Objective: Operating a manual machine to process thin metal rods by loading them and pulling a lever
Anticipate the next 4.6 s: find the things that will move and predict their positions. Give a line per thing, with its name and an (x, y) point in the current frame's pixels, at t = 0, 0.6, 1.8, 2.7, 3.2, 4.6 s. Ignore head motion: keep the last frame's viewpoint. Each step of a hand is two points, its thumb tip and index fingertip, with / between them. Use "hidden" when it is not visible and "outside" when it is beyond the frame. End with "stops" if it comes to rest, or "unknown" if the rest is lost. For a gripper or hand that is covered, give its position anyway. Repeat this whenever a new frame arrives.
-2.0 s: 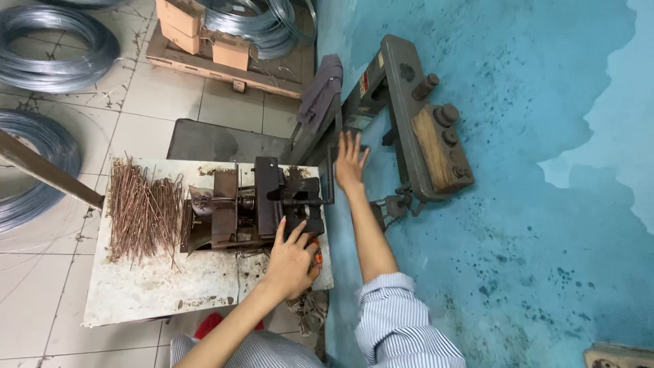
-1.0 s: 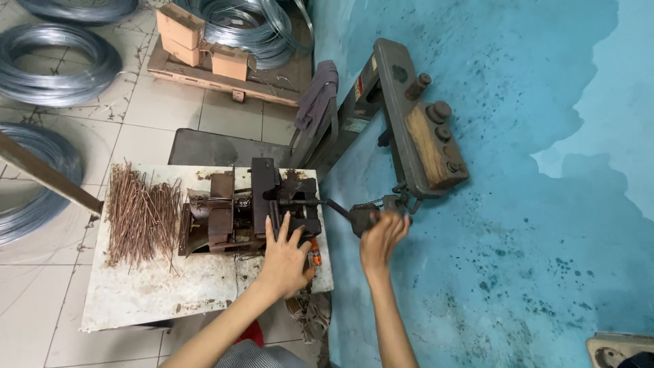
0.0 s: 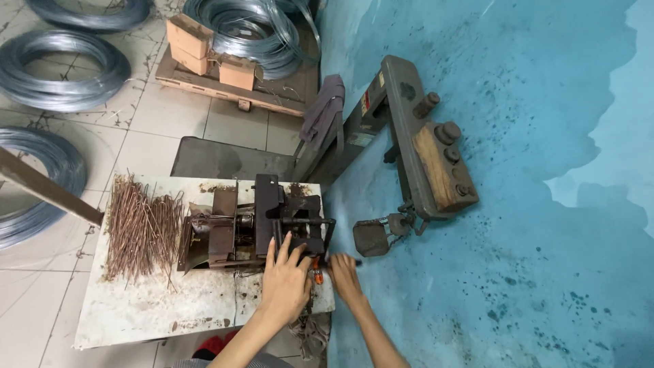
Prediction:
black metal crank handle: (329, 240) (343, 196) (330, 250) (331, 241) (331, 241) (336, 234)
clamp lever with black grip: (277, 227) (276, 227) (275, 228) (276, 240) (284, 222) (262, 117)
left hand: (307, 276)/(309, 259) (309, 271)/(312, 261) (302, 273)/(303, 258) (265, 241)/(265, 224) (244, 226)/(231, 204) (227, 236)/(238, 198)
right hand: (328, 269)/(329, 264) (378, 168)/(364, 166) (343, 283)/(337, 272) (303, 272)/(325, 253) (271, 228)/(282, 203) (328, 209)/(329, 227)

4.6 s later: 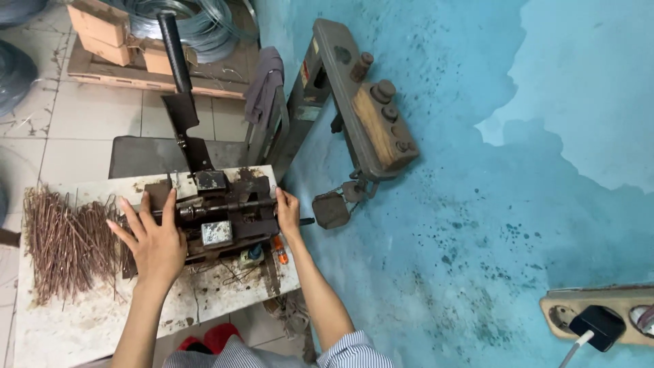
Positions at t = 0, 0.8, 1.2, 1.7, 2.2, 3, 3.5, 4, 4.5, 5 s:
black metal crank handle: (292, 213) (293, 195) (290, 208) stops
thin copper-colored rod: hidden hidden (185, 209) (181, 210) (183, 208) (149, 214) (113, 247) (109, 246) (116, 245) hidden
thin copper-colored rod: hidden hidden hidden hidden hidden hidden hidden hidden (94, 238) (68, 187)
left hand: (168, 234)/(171, 191) (178, 234)/(159, 193) (177, 235)/(157, 196) (177, 232)/(159, 195) (173, 233)/(148, 193) (154, 232)/(136, 204) (111, 268)/(99, 270) (112, 265)/(107, 268) (106, 246)/(100, 247) (89, 201)/(85, 198)
right hand: (278, 188)/(283, 206) (291, 182)/(296, 183) (184, 220)/(185, 212) (184, 213)/(190, 211) (188, 218)/(193, 211) (171, 210)/(164, 202) (88, 281)/(99, 262) (107, 276)/(108, 269) (116, 270)/(115, 263) (96, 232)/(101, 206)

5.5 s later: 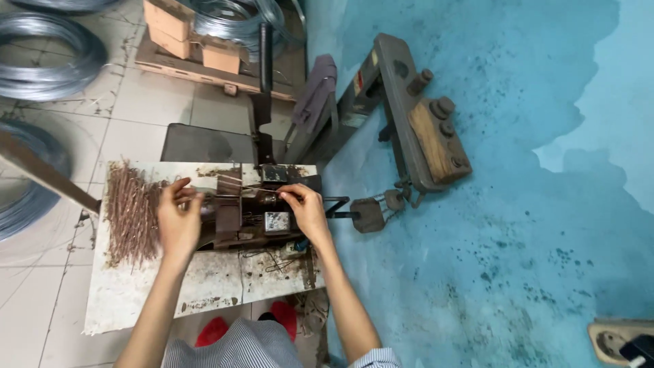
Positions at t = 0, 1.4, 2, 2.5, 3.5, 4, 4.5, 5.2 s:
black metal crank handle: (336, 208) (336, 208) (336, 208) (336, 208) (334, 210) (333, 205) (332, 169) (330, 198)
thin copper-colored rod: (248, 187) (255, 193) (251, 199) (240, 219) hidden hidden hidden (243, 214)
left hand: (203, 196)/(189, 181) (224, 212)/(227, 192) (223, 230)/(234, 200) (253, 226)/(235, 196) (244, 230)/(240, 189) (243, 233)/(239, 191) (240, 232)/(238, 191) (247, 231)/(239, 192)
right hand: (281, 193)/(277, 190) (291, 191)/(292, 189) (278, 207)/(276, 208) (236, 269)/(235, 245) (333, 190)/(326, 198) (330, 194)/(325, 213) (329, 188)/(330, 175) (329, 195)/(323, 211)

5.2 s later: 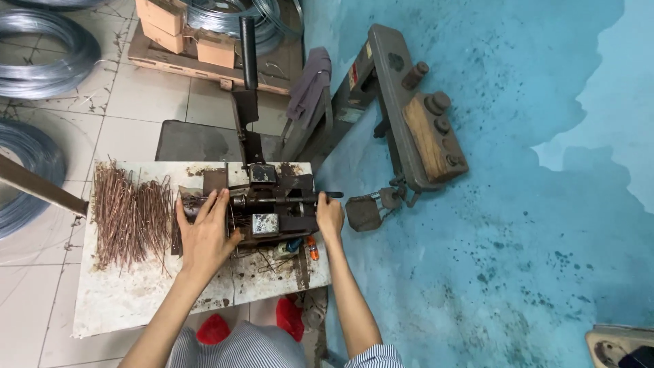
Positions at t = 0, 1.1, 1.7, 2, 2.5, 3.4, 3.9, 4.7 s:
black metal crank handle: (324, 198) (326, 206) (324, 208) (326, 207) (319, 210) (332, 169) (324, 202) (340, 215)
clamp lever with black grip: (248, 95) (259, 121) (269, 216) (270, 219) (266, 213) stops
left hand: (236, 234)/(227, 194) (274, 119)/(245, 87) (298, 281)/(289, 270) (285, 287)/(288, 275) (324, 272)/(308, 262) (318, 268)/(313, 249) (312, 268)/(307, 241) (311, 269)/(310, 250)
right hand: (323, 195)/(317, 211) (312, 186)/(311, 182) (315, 186)/(314, 183) (319, 187)/(316, 184) (325, 227)/(322, 219) (348, 149)/(371, 126) (318, 208)/(319, 197) (371, 221)/(379, 223)

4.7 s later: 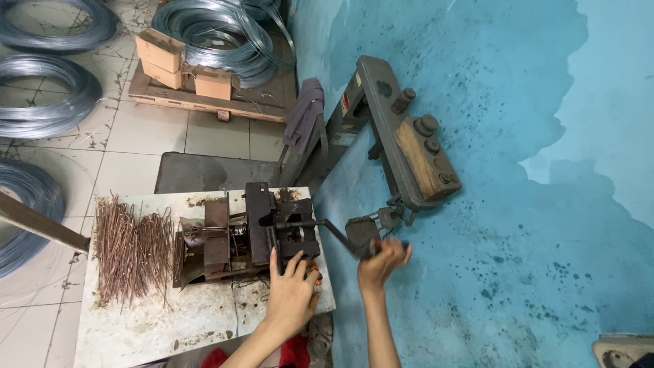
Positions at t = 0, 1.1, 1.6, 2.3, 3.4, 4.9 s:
black metal crank handle: (342, 238) (323, 228) (338, 251) (322, 194) (340, 247) (341, 248)
left hand: (316, 294)/(314, 275) (297, 277)/(306, 260) (311, 283)/(311, 266) (315, 279)/(312, 263) stops
right hand: (373, 242)/(381, 244) (326, 245)/(322, 233) (360, 267)/(369, 268) (340, 177)/(338, 149) (369, 260)/(371, 264) (366, 264)/(375, 265)

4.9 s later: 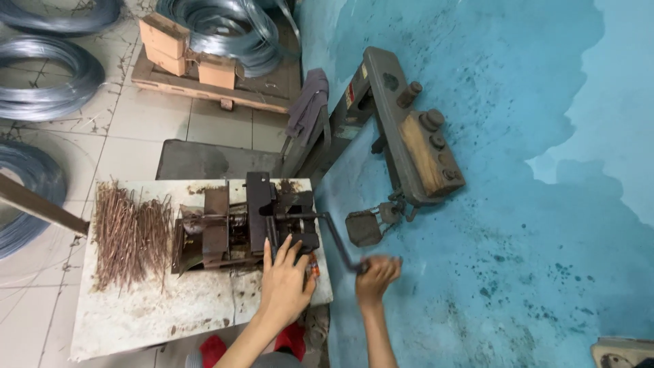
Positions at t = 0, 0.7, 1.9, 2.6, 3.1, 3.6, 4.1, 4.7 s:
black metal crank handle: (338, 242) (320, 194) (321, 236) hidden hidden (330, 220) (328, 228) (337, 215)
clamp lever with black grip: (270, 225) (267, 225) (271, 245) (252, 114) stops
left hand: (312, 275)/(308, 260) (310, 273)/(308, 258) (233, 226)/(210, 209) (228, 231)/(222, 211) (229, 231)/(222, 213) (232, 230)/(223, 212) (229, 231)/(220, 203) (231, 231)/(208, 207)
right hand: (363, 258)/(372, 260) (335, 173)/(332, 161) (253, 296)/(280, 270) (245, 99)/(254, 93) (255, 116)/(259, 105) (324, 195)/(319, 205) (328, 201)/(322, 215) (341, 201)/(343, 203)

